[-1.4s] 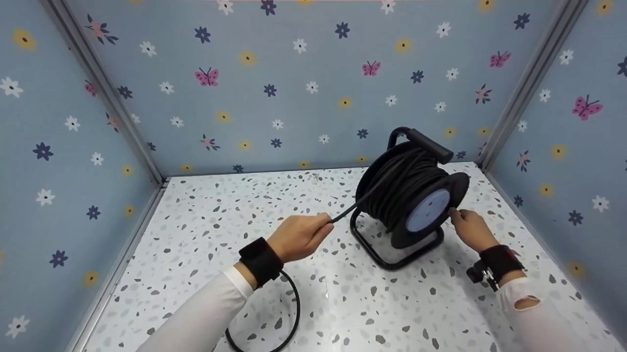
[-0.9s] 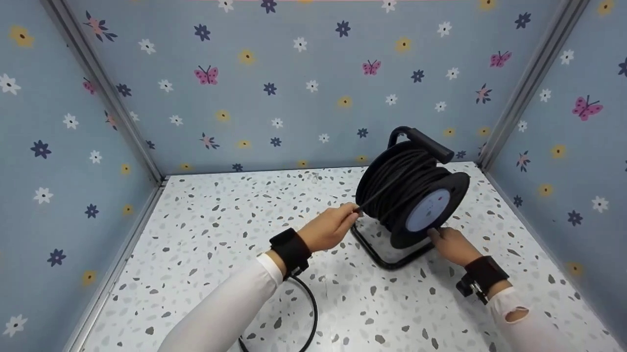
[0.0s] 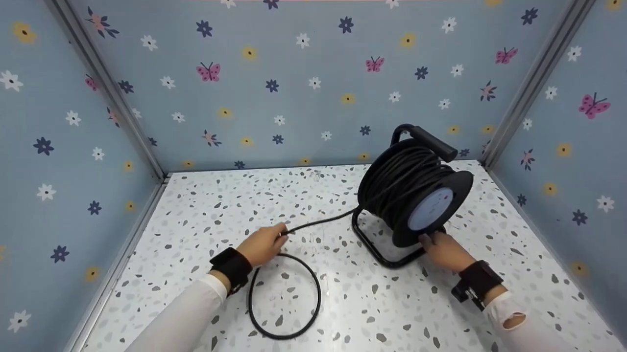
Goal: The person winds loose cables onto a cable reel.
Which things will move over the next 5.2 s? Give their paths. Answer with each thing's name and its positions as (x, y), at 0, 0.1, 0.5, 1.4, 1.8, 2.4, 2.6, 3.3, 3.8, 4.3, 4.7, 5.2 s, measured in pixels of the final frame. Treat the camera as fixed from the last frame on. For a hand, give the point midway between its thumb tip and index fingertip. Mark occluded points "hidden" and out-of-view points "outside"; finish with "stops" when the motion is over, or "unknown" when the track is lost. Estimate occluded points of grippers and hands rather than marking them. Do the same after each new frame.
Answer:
black cable with white plug: (294, 231) (285, 221) (273, 188) (358, 210) (341, 226) (307, 223) (313, 213) (353, 198) (345, 205) (360, 215) (369, 208) (375, 217)
left hand: (280, 234) (276, 225) (271, 188) (351, 208) (338, 229) (289, 223) (294, 216) (343, 204) (331, 211) (353, 220) (362, 212) (364, 213)
right hand: (413, 233) (411, 231) (401, 243) (407, 215) (441, 186) (457, 180) (460, 180) (443, 215) (425, 232) (403, 243) (395, 239) (404, 221)

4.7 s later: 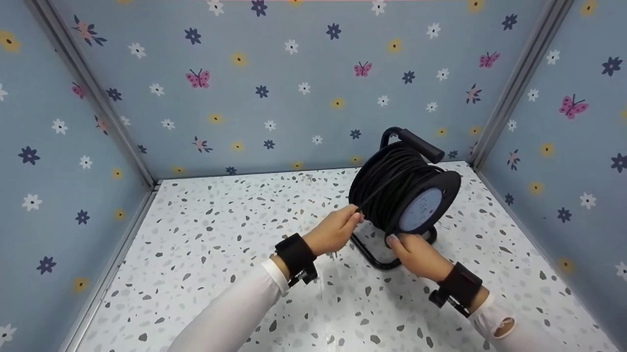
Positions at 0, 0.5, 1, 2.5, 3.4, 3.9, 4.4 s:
black cable with white plug: (360, 210) (366, 219) (371, 204) (406, 167) (406, 167) (406, 163) (402, 157)
left hand: (353, 214) (356, 216) (317, 232) (275, 256) (373, 267) (373, 259) (375, 254)
right hand: (387, 240) (394, 222) (420, 195) (451, 184) (432, 181) (433, 177) (419, 179)

